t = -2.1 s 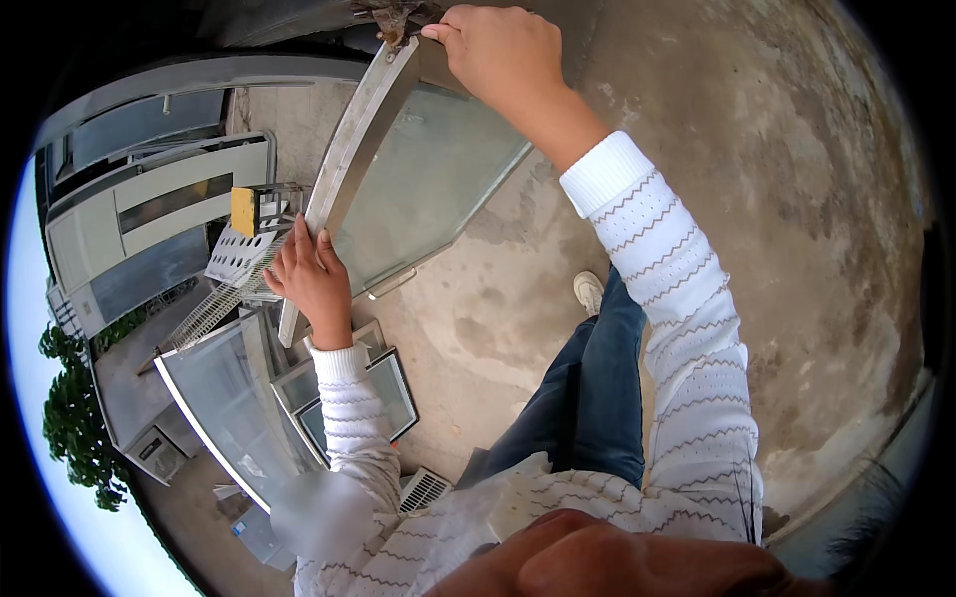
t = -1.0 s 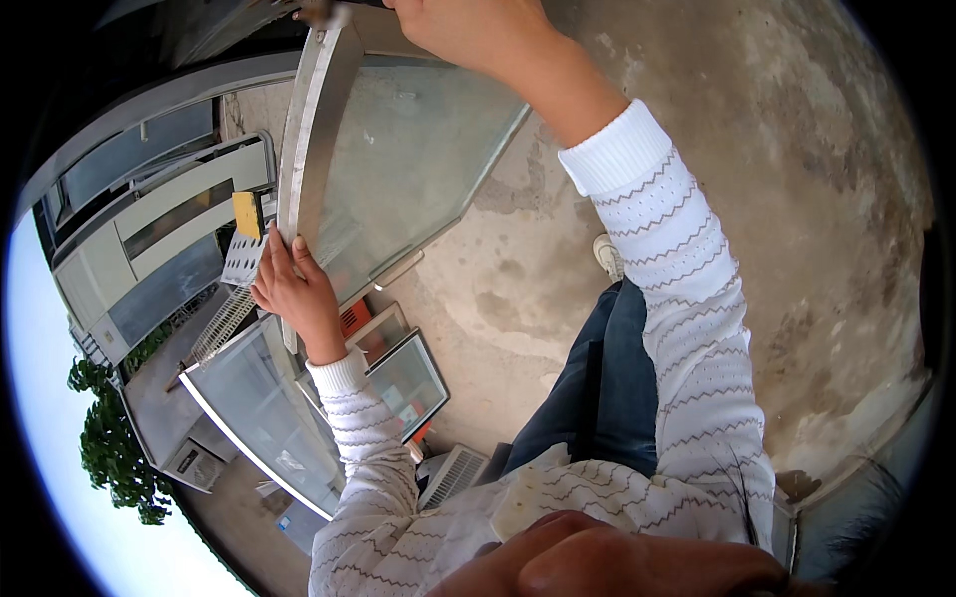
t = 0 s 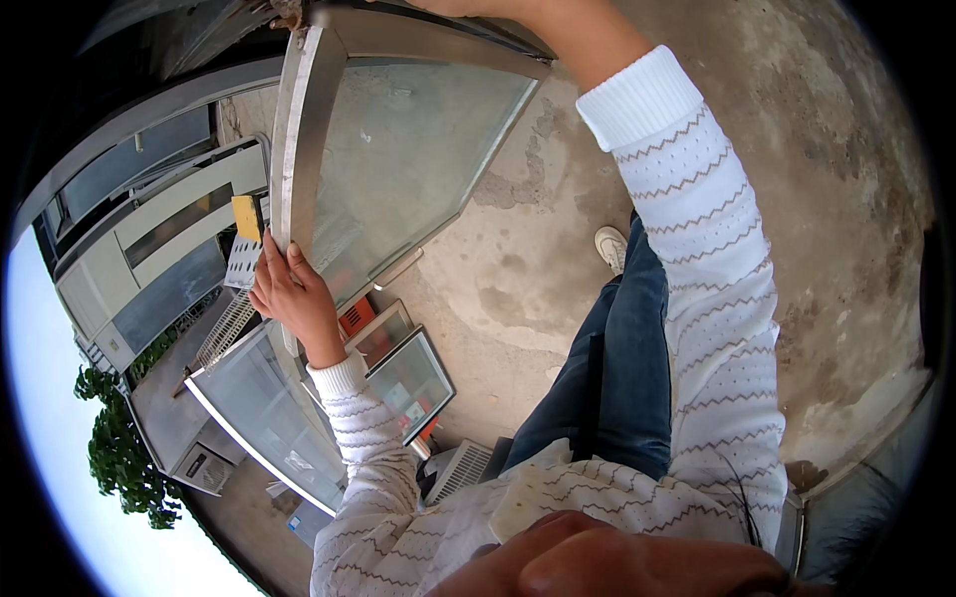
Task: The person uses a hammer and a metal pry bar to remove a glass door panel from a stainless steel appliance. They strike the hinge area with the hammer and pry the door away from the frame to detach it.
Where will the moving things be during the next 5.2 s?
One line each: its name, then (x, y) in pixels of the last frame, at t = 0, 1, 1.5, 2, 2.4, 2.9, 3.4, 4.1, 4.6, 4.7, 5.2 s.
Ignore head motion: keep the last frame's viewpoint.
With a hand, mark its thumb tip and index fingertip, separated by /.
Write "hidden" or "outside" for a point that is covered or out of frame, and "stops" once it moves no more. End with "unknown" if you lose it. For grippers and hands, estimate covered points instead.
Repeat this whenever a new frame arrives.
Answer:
metal-framed glass door: (393, 161) (390, 161) (392, 164) (400, 163) (402, 162) (388, 186) (361, 165) (276, 152) stops
small metal hex key: hidden hidden hidden hidden outside outside (318, 165) (207, 200) (150, 181) (154, 178) (156, 156)
left hand: (293, 246)/(267, 231) (292, 242)/(267, 228) (294, 243)/(269, 231) (309, 238)/(284, 227) (326, 233)/(298, 222) (330, 230)/(297, 220) (306, 188)/(277, 176) (221, 279)/(229, 300) (203, 283)/(207, 300) (200, 280)/(204, 296) (177, 249)/(180, 263)
right hand: outside outside outside (337, 4)/outside outside/(431, 8) outside (327, 167)/(347, 161) (204, 203)/(220, 204) (157, 190)/(162, 187) (160, 187)/(164, 184) (161, 162)/(162, 159)

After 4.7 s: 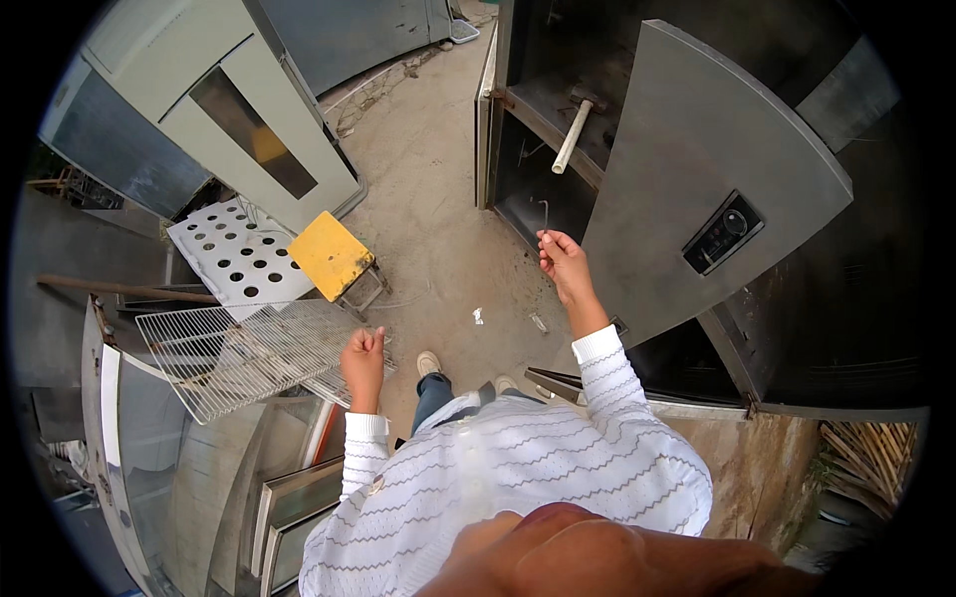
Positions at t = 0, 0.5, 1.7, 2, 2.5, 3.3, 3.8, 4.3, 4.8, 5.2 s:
metal-framed glass door: (485, 119) (485, 119) (485, 119) (502, 109) (497, 122) (452, 123) (430, 130) (421, 146) (417, 162) (418, 167)
small metal hex key: (545, 216) (524, 175) hidden hidden hidden hidden hidden hidden hidden hidden
hammer with white handle: (574, 133) (574, 133) (575, 109) (522, 122) (474, 141) (481, 150) (484, 150) (485, 149) (503, 109) (503, 108)
left hand: (381, 328)/(364, 352) (344, 227)/(325, 244) (455, 70)/(460, 63) (500, 52)/(516, 48) (495, 56)/(502, 59) (431, 72)/(444, 62) (401, 90)/(410, 76) (383, 113)/(390, 96) (369, 134)/(369, 119) (328, 159)/(330, 136)
right hand: (544, 237)/(538, 236) (520, 188)/(518, 186) (574, 107)/(576, 114) (503, 123)/(505, 129) (451, 141)/(457, 148) (461, 155)/(467, 162) (465, 160)/(473, 165) (472, 152)/(479, 164) (497, 119)/(505, 133) (499, 116)/(506, 127)

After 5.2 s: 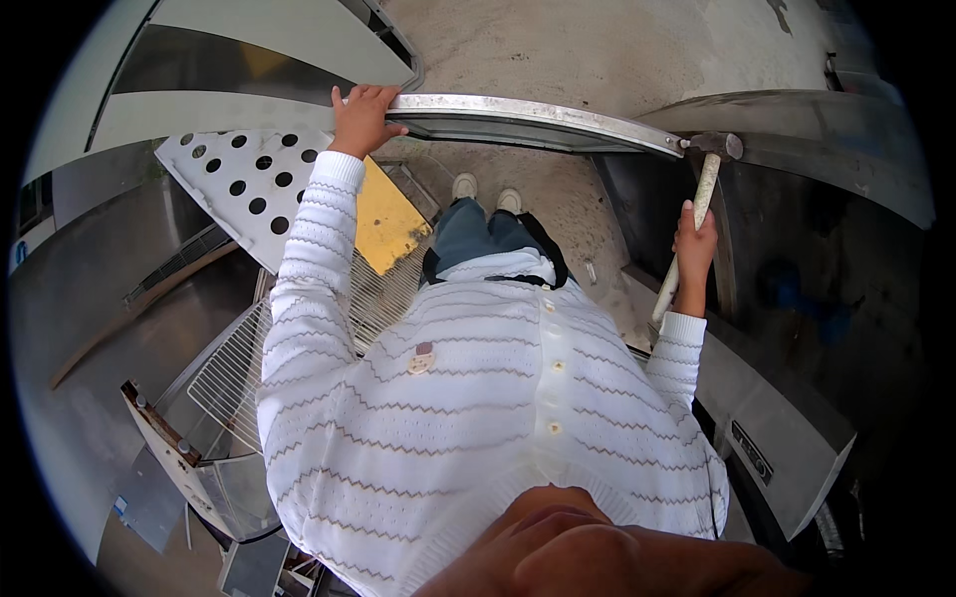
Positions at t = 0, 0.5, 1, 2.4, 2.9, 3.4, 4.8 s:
metal-framed glass door: (523, 125) (508, 124) (508, 124) (508, 125) (526, 163) (521, 187) (513, 162)
hammer with white handle: (701, 206) (664, 186) (533, 134) (531, 139) (527, 189) (526, 205) (512, 228)
stool with yellow seat: (387, 219) (387, 219) (387, 219) (324, 193) (315, 186) (372, 156) (437, 4)
left hand: (398, 131)/(399, 89) (330, 138)/(307, 123) (353, 249)/(370, 253) (274, 220)/(301, 219) (250, 180)/(278, 193) (319, 115)/(333, 140) (442, 52)/(434, 31)
right hand: (687, 200)/(685, 213) (646, 190)/(648, 195) (523, 146)/(534, 157) (517, 155)/(537, 157) (521, 208)/(539, 205) (517, 226)/(535, 226) (495, 242)/(511, 243)

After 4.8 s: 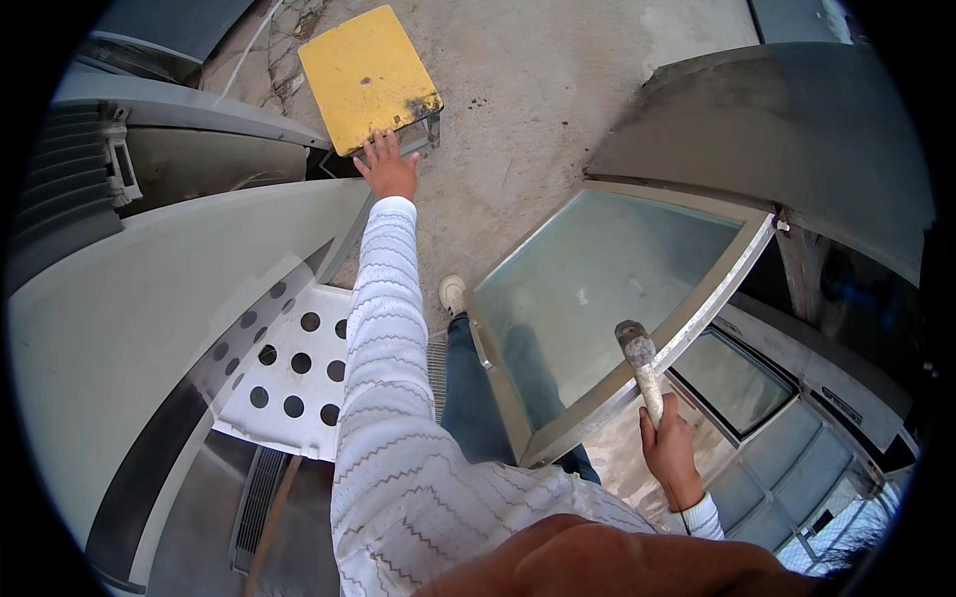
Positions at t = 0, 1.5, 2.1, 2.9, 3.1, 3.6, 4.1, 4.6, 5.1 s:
metal-framed glass door: (612, 306) (649, 297) (646, 299) (651, 304) stops
hammer with white handle: (651, 391) (848, 249) (888, 243) (792, 255) (857, 261) (800, 235) (792, 246) (808, 267) (884, 292)
left hand: (414, 153)/(389, 129) (548, 416)/(526, 394) (557, 424)/(538, 408) (565, 425)/(550, 408) (562, 425)/(549, 408) (574, 429)/(561, 412) stops
right hand: (644, 414)/(659, 408) (839, 272)/(837, 253) (874, 267)/(871, 251) (799, 260)/(788, 252) (855, 278)/(839, 270) (803, 251)/(792, 245) (790, 259)/(786, 258) (809, 282)/(805, 271) (865, 311)/(852, 291)

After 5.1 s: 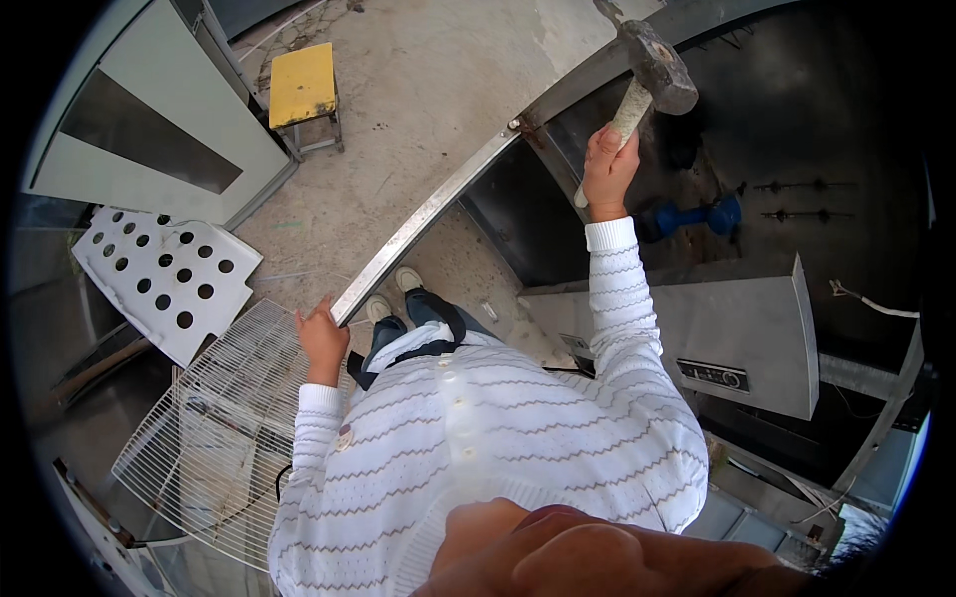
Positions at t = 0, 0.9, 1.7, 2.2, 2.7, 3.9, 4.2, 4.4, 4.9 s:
metal-framed glass door: (420, 222) (393, 204) (381, 182) (381, 175) (374, 163) (384, 140) stops
hammer with white handle: (629, 116) (516, 249) (521, 230) (504, 239) (531, 230) (508, 254) (507, 214) (507, 256) (499, 249)
left hand: (341, 329)/(328, 297) (287, 272)/(268, 239) (259, 222)/(245, 185) (259, 205)/(246, 170) (247, 172)/(239, 148) (260, 111)/(262, 86) (258, 106)/(261, 81) (261, 104)/(264, 79) (265, 99)/(266, 76)
right hand: (597, 132)/(591, 137) (504, 237)/(507, 246) (511, 214)/(514, 221) (493, 238)/(499, 247) (520, 227)/(525, 235) (498, 246)/(498, 254) (495, 218)/(496, 227) (495, 250)/(494, 258) (489, 244)/(486, 251)

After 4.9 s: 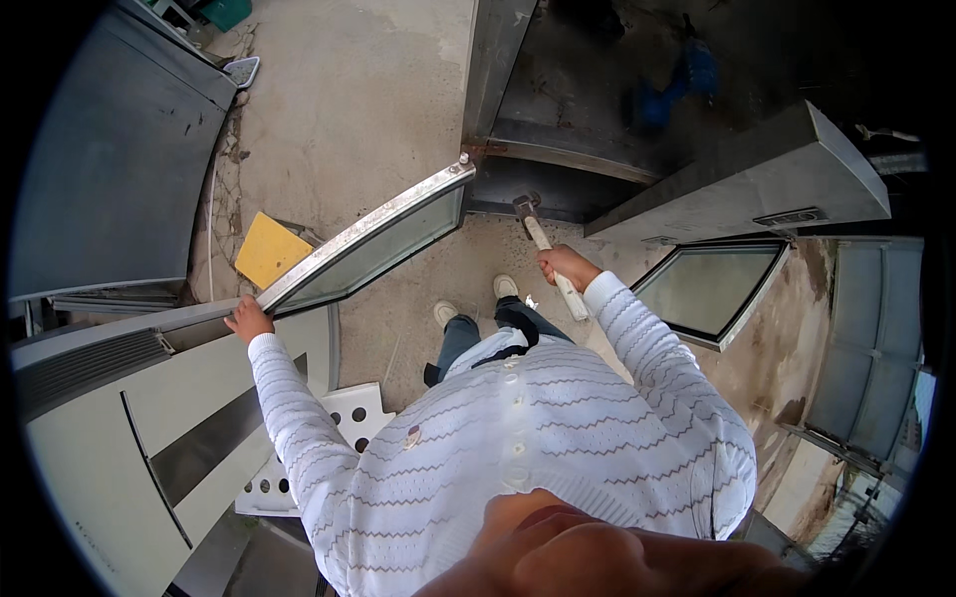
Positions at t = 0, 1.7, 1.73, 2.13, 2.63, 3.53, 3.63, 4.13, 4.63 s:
hammer with white handle: (545, 249) (545, 262) (546, 262) (526, 236) (517, 222) (531, 238) (557, 231) (598, 204) (545, 218)
left hand: (268, 313)/(249, 300) (279, 325)/(256, 313) (280, 326)/(257, 314) (281, 324)/(259, 314) (283, 340)/(256, 328) (287, 330)/(260, 321) (286, 330)/(259, 320) (287, 333)/(260, 321) (286, 339)/(259, 327)
right hand: (534, 253)/(537, 260) (531, 255)/(537, 260) (533, 260)/(539, 264) (519, 242)/(523, 247) (505, 225)/(513, 234) (520, 243)/(529, 253) (547, 235)/(554, 246) (586, 204)/(592, 213) (531, 213)/(536, 219)

